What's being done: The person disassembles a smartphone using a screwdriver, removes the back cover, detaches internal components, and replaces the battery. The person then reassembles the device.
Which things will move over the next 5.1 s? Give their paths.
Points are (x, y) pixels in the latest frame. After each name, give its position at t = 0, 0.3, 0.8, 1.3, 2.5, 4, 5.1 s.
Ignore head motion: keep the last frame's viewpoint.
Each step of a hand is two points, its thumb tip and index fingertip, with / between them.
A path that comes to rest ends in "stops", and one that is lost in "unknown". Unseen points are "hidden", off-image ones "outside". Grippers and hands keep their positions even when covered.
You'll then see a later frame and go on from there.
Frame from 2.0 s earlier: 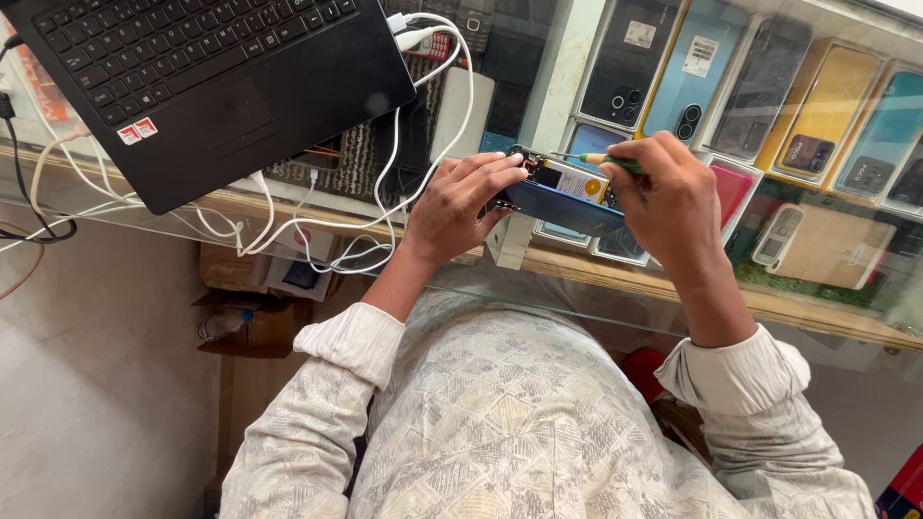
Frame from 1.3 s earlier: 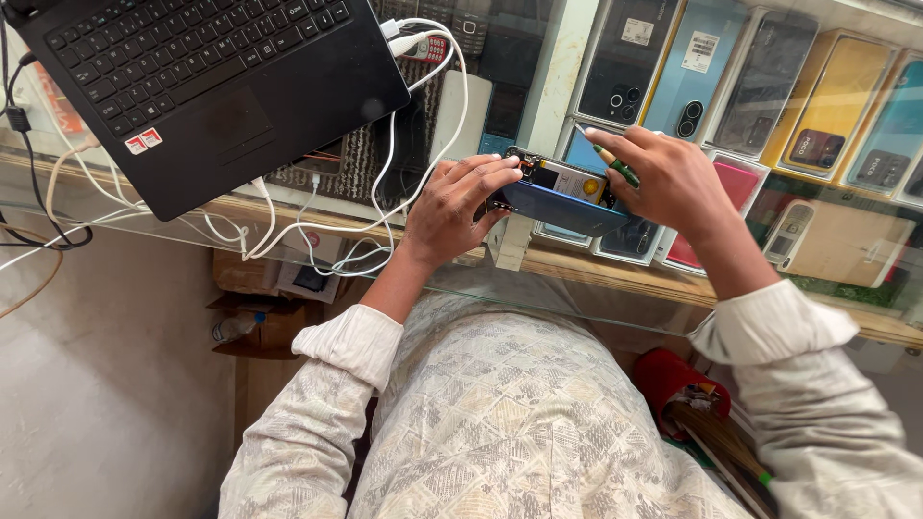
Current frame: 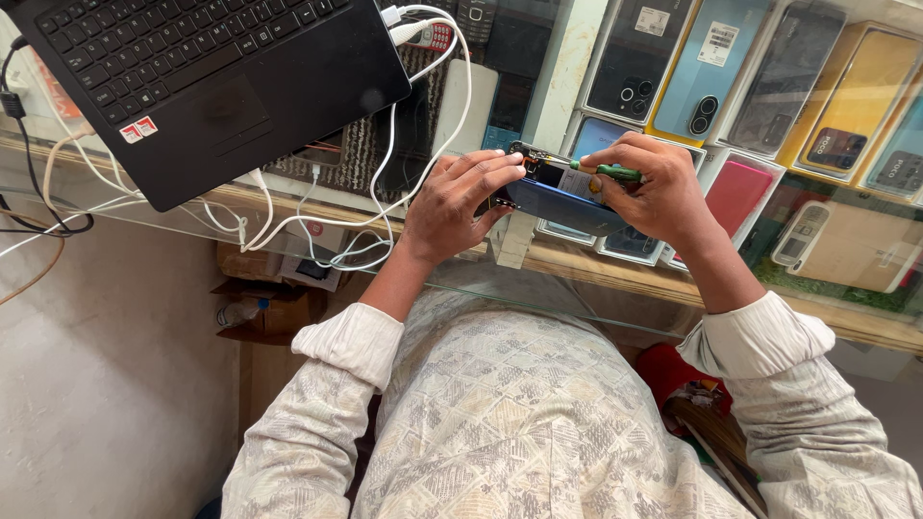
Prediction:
opened smartphone body with battery: (565, 176) (567, 176) (566, 175) (569, 177) (538, 174) (531, 178) (541, 182)
blue phone back cover: (564, 208) (566, 208) (566, 208) (570, 212) (556, 215) (555, 226) (559, 227)
green and yellow screwdriver: (596, 167) (593, 168) (610, 150) (624, 144) hidden hidden hidden
right hand: (596, 181)/(586, 165) (596, 179)/(585, 165) (615, 157)/(610, 140) (637, 158)/(622, 130) (540, 167)/(546, 160) (554, 177)/(535, 157) (543, 172)/(547, 163)

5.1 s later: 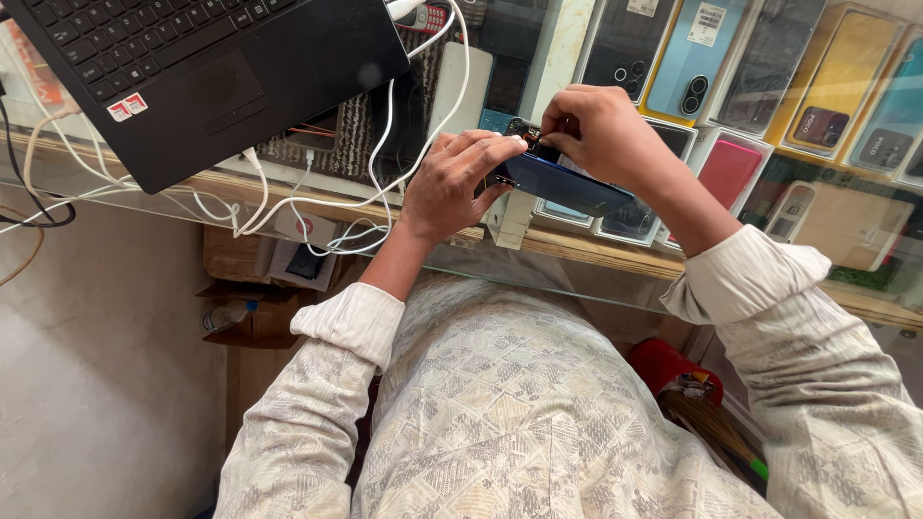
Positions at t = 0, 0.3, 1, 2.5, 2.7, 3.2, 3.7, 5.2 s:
opened smartphone body with battery: (545, 148) (535, 148) (531, 146) (569, 174) (569, 174) (573, 181) (567, 203) (493, 279)
blue phone back cover: (567, 186) (560, 189) (560, 190) (732, 132) (745, 114) (761, 133) stops
green and yellow screwdriver: hidden hidden hidden (671, 166) (671, 166) (671, 166) (671, 166) (607, 96)
left hand: (514, 192)/(522, 142) (513, 193)/(521, 143) (512, 194)/(521, 145) (489, 249)/(488, 235) (504, 257)/(506, 245) (522, 255)/(522, 249) (483, 221)/(474, 189) (396, 232)/(507, 215)
right hand: (546, 140)/(550, 131) (541, 134)/(537, 128) (545, 132)/(536, 128) (731, 160)/(741, 150) (737, 155)/(744, 138) (571, 225)/(608, 159) (564, 242)/(609, 149) (592, 94)/(600, 93)

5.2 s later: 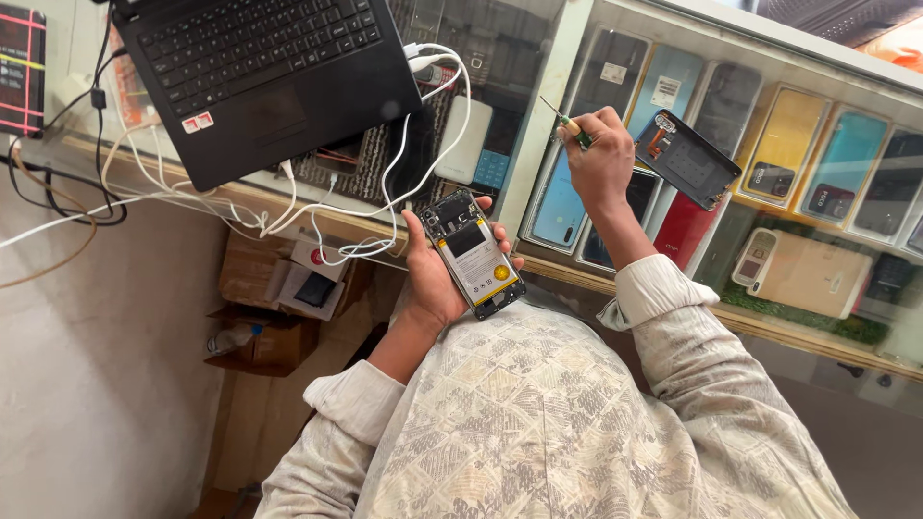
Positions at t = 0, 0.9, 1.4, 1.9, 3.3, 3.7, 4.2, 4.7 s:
opened smartphone body with battery: (472, 254) (516, 253) (476, 261) (467, 265) (465, 283) (459, 284) (457, 278) (461, 276)
blue phone back cover: (688, 159) (686, 159) (608, 206) (549, 205) stops
green and yellow screwdriver: (571, 127) (745, 159) (669, 206) (570, 141) (580, 167) (544, 154) (560, 149) (552, 169)
left hand: (397, 210)/(485, 203) (450, 199)/(538, 205) (406, 220)/(492, 212) (395, 224)/(483, 216) (396, 237)/(484, 234) (390, 240)/(478, 237) (387, 231)/(477, 229) (393, 227)/(482, 226)
right hand: (560, 125)/(566, 125) (726, 161)/(738, 152) (651, 194)/(656, 188) (553, 144)/(561, 129) (557, 172)/(564, 166) (536, 155)/(542, 149) (532, 150)/(538, 143) (548, 177)/(557, 174)

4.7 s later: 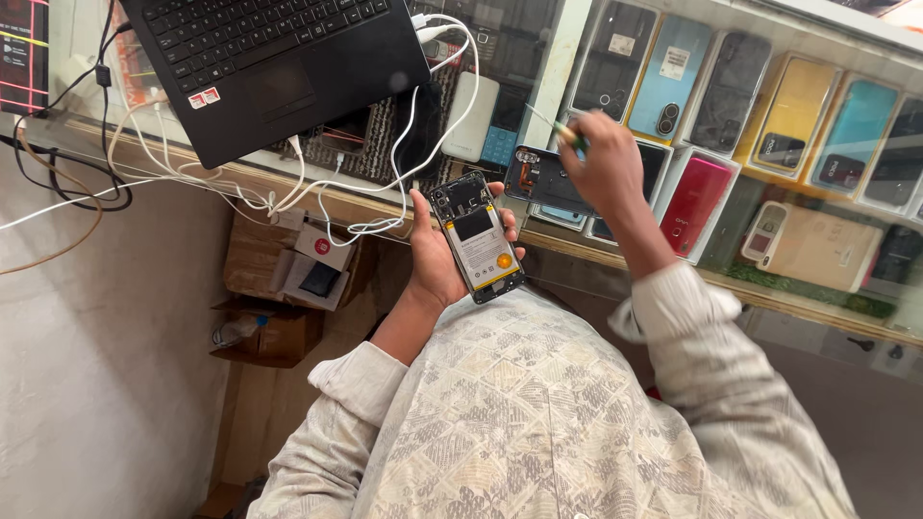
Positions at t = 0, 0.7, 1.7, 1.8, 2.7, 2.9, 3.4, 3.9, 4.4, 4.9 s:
opened smartphone body with battery: (477, 238) (502, 228) (535, 227) (534, 228) (552, 218) (553, 217) (556, 213) (555, 205) (560, 196) (573, 209)
green and yellow screwdriver: (565, 133) (581, 229) (599, 222) (596, 220) (614, 208) (618, 208) (625, 204) (632, 200) (648, 197) (624, 198)
left hand: (408, 189)/(498, 187) (460, 176)/(533, 184) (524, 183)/(560, 194) (523, 178)/(559, 193) (551, 158)/(584, 190) (552, 156)/(584, 190) (558, 152)/(587, 187) (549, 142)/(581, 177) (543, 129)/(595, 166) (553, 141)/(612, 181)
right hand: (562, 141)/(570, 138) (577, 237)/(582, 222) (587, 226)/(601, 216) (589, 223)/(597, 216) (621, 208)/(626, 187) (617, 209)/(622, 190) (623, 204)/(631, 194) (626, 207)/(638, 196) (646, 198)/(651, 192) (622, 203)/(628, 193)

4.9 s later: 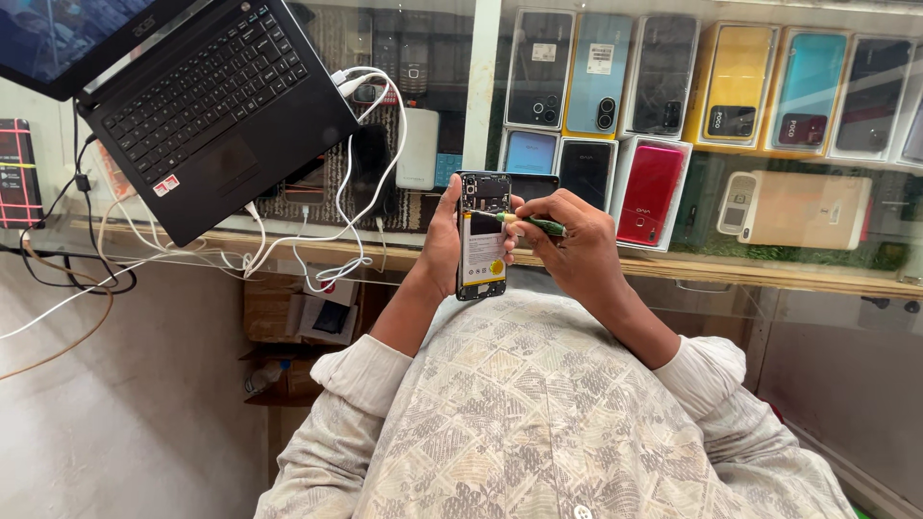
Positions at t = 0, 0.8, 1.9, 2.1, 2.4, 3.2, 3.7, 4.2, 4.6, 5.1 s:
green and yellow screwdriver: (518, 221) (522, 232) (527, 230) (527, 229) (526, 226) (533, 220) (563, 217) (590, 208) (565, 220) (553, 218)
left hand: (449, 177)/(516, 202) (453, 188)/(516, 213) (471, 192)/(502, 217) (471, 191)/(500, 216) (471, 187)/(498, 213) (474, 184)/(501, 209) (505, 177)/(486, 188) (503, 163)/(498, 183) (438, 179)/(521, 198) (439, 195)/(521, 212)
right hand: (517, 226)/(521, 214) (523, 237)/(525, 227) (533, 225)/(529, 215) (533, 221)/(529, 209) (528, 224)/(525, 205) (531, 229)/(536, 216) (561, 222)/(566, 215) (591, 209)/(594, 202) (562, 223)/(573, 212) (547, 221)/(557, 212)

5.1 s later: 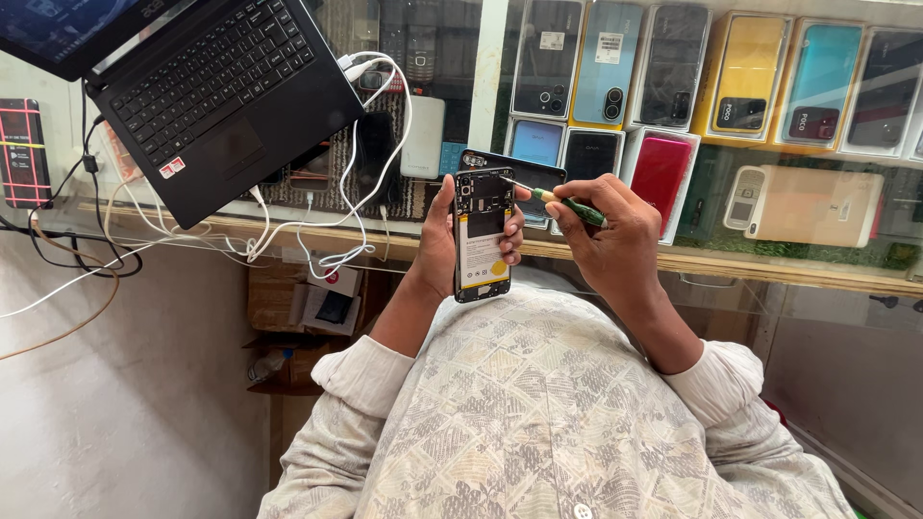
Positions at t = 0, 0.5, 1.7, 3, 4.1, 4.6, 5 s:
left hand: (442, 176)/(523, 196) (479, 191)/(514, 199) (467, 182)/(502, 202) (450, 167)/(515, 196) (478, 197)/(508, 217) (483, 188)/(511, 210) (489, 184)/(517, 207)
right hand: (549, 203)/(560, 194) (546, 199)/(555, 187) (547, 189)/(544, 183) (553, 197)/(561, 191) (543, 203)/(546, 201) (547, 204)/(555, 202) (562, 195)/(558, 185)

